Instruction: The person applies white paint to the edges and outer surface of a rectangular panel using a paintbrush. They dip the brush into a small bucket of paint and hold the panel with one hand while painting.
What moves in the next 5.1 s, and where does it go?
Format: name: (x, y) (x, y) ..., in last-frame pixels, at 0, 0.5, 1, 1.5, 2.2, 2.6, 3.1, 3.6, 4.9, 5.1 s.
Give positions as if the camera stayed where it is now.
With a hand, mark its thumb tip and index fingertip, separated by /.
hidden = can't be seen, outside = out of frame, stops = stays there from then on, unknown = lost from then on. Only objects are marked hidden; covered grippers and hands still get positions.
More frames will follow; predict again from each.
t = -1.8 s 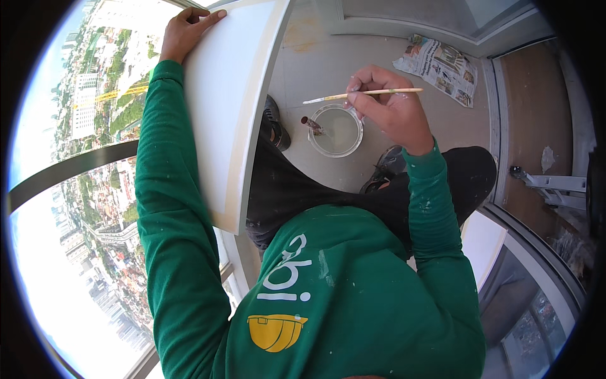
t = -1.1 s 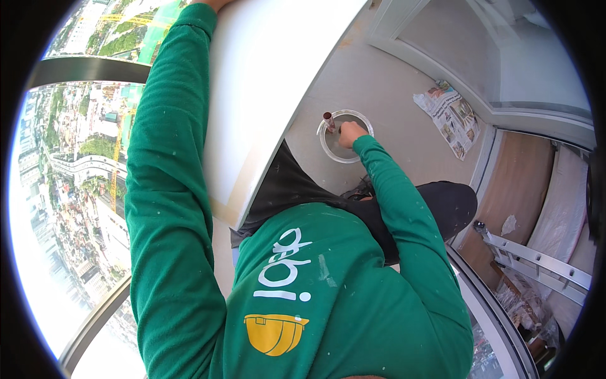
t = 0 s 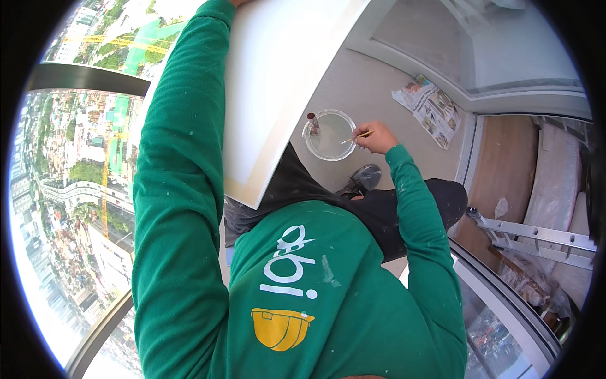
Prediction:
thin wooden paintbrush: (358, 137) (362, 142) (402, 121) (373, 180) (366, 200) (373, 200) (375, 199) (368, 202) (386, 192) (372, 201)
right hand: (357, 140)/(354, 138) (362, 144)/(363, 142) (410, 121)/(407, 116) (369, 183)/(370, 173) (358, 202)/(361, 194) (365, 201)/(369, 194) (365, 200)/(369, 193) (357, 203)/(362, 195) (373, 192)/(379, 186) (360, 200)/(366, 194)

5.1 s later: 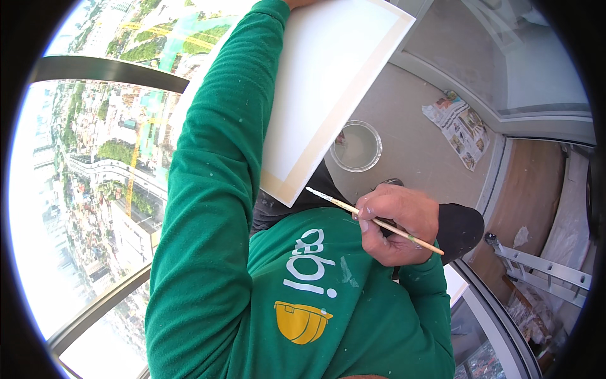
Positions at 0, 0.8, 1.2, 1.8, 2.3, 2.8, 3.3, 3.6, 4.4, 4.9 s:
thin wooden paintbrush: (375, 220) (358, 229) (381, 205) (384, 203) (383, 205) (384, 202) (376, 211) (364, 226) (364, 233) (365, 228)
right hand: (364, 218)/(368, 213) (351, 223)/(352, 222) (369, 202)/(374, 194) (371, 197)/(376, 190) (370, 201)/(376, 194) (372, 200)/(378, 194) (367, 205)/(369, 198) (356, 221)/(357, 215) (352, 229)/(355, 225) (354, 225)/(356, 220)

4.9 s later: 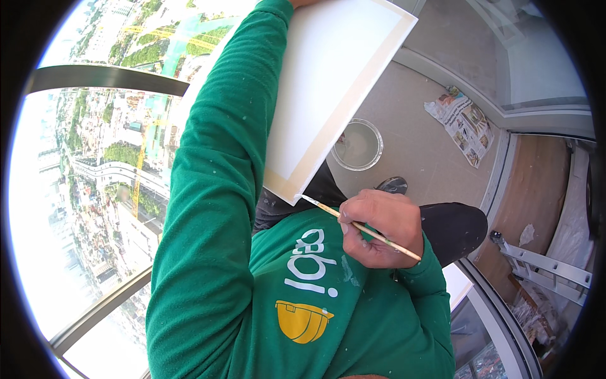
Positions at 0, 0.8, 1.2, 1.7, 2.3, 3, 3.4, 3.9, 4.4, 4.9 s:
white rectangular panel with taped border: (287, 76) (288, 75) (288, 76) (288, 75) (287, 76) (287, 75) (286, 74) (284, 71) (282, 72) (274, 73)
thin wooden paintbrush: (360, 226) (369, 222) (366, 230) (360, 233) (383, 200) (430, 143) (438, 128) (400, 124) (391, 119) (387, 113)
right hand: (349, 224)/(350, 219) (358, 219)/(359, 213) (359, 226)/(359, 222) (352, 231)/(351, 226) (371, 198)/(375, 189) (432, 147)/(434, 139) (438, 125)/(437, 122) (398, 119)/(396, 121) (396, 107)/(386, 114) (390, 110)/(385, 112)

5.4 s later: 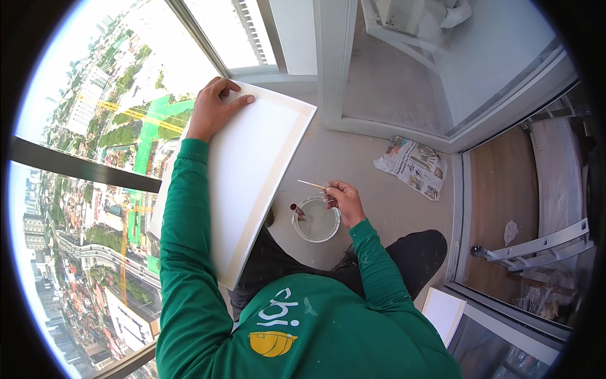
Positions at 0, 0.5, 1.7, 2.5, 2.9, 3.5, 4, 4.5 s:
white rectangular panel with taped border: (227, 175) (225, 171) (241, 160) (242, 167) (245, 163) (243, 162) (236, 163) (235, 163)
thin wooden paintbrush: (320, 187) (319, 186) (336, 190) (329, 192) (329, 188) (334, 186) (339, 187) (341, 189)
left hand: (251, 99)/(235, 93) (254, 106)/(238, 95) (267, 136)/(254, 111) (260, 138)/(280, 127) (264, 135)/(273, 126) (263, 125)/(267, 117) (261, 120)/(259, 112) (265, 132)/(261, 116)

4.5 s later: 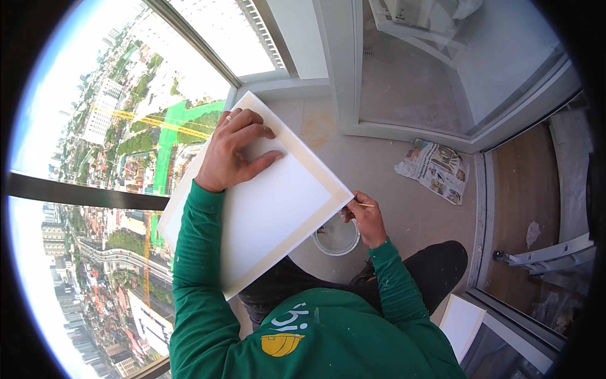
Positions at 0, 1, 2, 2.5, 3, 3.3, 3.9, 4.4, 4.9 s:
white rectangular panel with taped border: (244, 191) (245, 194) (242, 201) (241, 210) (251, 209) stops
thin wooden paintbrush: (360, 204) (365, 199) (358, 200) (366, 201) (385, 252) (389, 252) (400, 229) (361, 225) (369, 219)
left hand: (274, 156)/(268, 139) (270, 150)/(265, 134) (261, 156)/(257, 140) (271, 166)/(267, 152) (277, 155)/(272, 144) (283, 153)/(279, 141) (283, 149)/(279, 139) (280, 148)/(278, 139) (283, 143)/(279, 135)
right hand: (347, 197)/(341, 201) (366, 192)/(345, 194) (354, 198)/(353, 199) (358, 201)/(357, 198) (387, 261)/(394, 254) (389, 258)/(395, 253) (400, 229)/(401, 224) (359, 225)/(361, 222) (362, 217)/(358, 217)

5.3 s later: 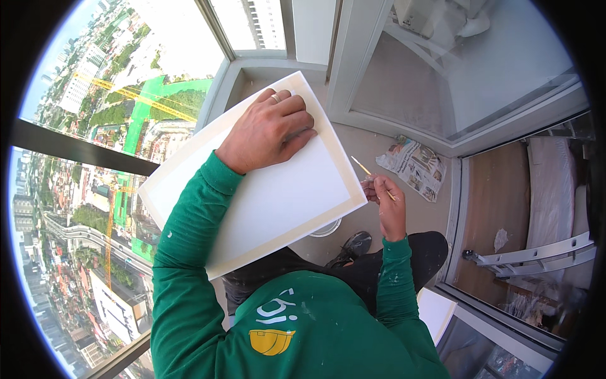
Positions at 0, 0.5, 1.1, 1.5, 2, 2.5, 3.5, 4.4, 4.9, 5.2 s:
white rectangular panel with taped border: (256, 178) (253, 190) (258, 191) (266, 189) (257, 210) (245, 191) (336, 151) (350, 140) (349, 138) (331, 133)
thin wooden paintbrush: (373, 177) (353, 147) (360, 166) (363, 175) (366, 179) (375, 172) (447, 139) (456, 152) (456, 149) (452, 146)
left hand: (305, 133)/(306, 124) (314, 159)/(313, 151) (325, 158)/(321, 151) (331, 152)/(329, 143) (161, 212)/(128, 206) (161, 229)/(159, 216) (176, 177)/(163, 158) (178, 144)/(165, 121) (182, 138)/(173, 119) (175, 132)/(173, 116)
right hand: (377, 179)/(367, 177) (342, 173)/(346, 150) (344, 180)/(341, 155) (343, 184)/(340, 166) (346, 189)/(343, 173) (353, 182)/(351, 159) (424, 183)/(443, 163) (430, 186)/(446, 166) (430, 192)/(445, 171) (424, 207)/(437, 183)

